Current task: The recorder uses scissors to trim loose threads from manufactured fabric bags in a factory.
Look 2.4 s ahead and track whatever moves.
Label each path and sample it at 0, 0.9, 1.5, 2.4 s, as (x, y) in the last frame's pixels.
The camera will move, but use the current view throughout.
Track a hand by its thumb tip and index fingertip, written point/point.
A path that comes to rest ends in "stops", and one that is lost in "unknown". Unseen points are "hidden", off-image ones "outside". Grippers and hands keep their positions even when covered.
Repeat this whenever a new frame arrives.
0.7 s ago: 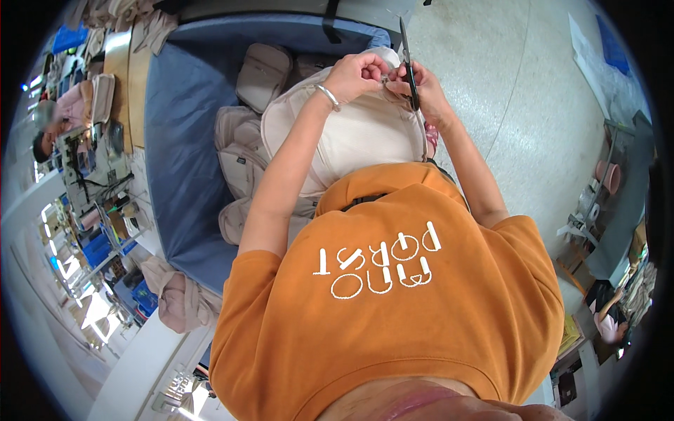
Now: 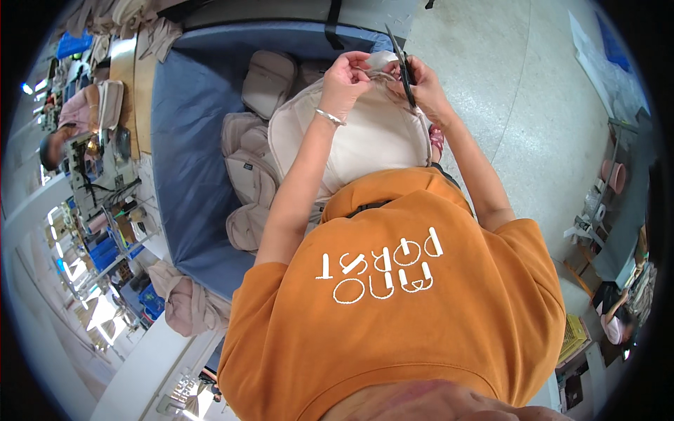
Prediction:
black-handled scissors: (402, 65) (398, 69) (399, 66) (411, 84)
beige fabric backpack: (352, 132) (345, 137) (344, 145) (341, 146)
left hand: (374, 86)/(370, 61) (360, 86)/(359, 85) (378, 94)/(376, 89) (390, 94)/(368, 90)
right hand: (389, 85)/(394, 73) (392, 93)/(392, 79) (400, 85)/(406, 77) (427, 103)/(431, 73)

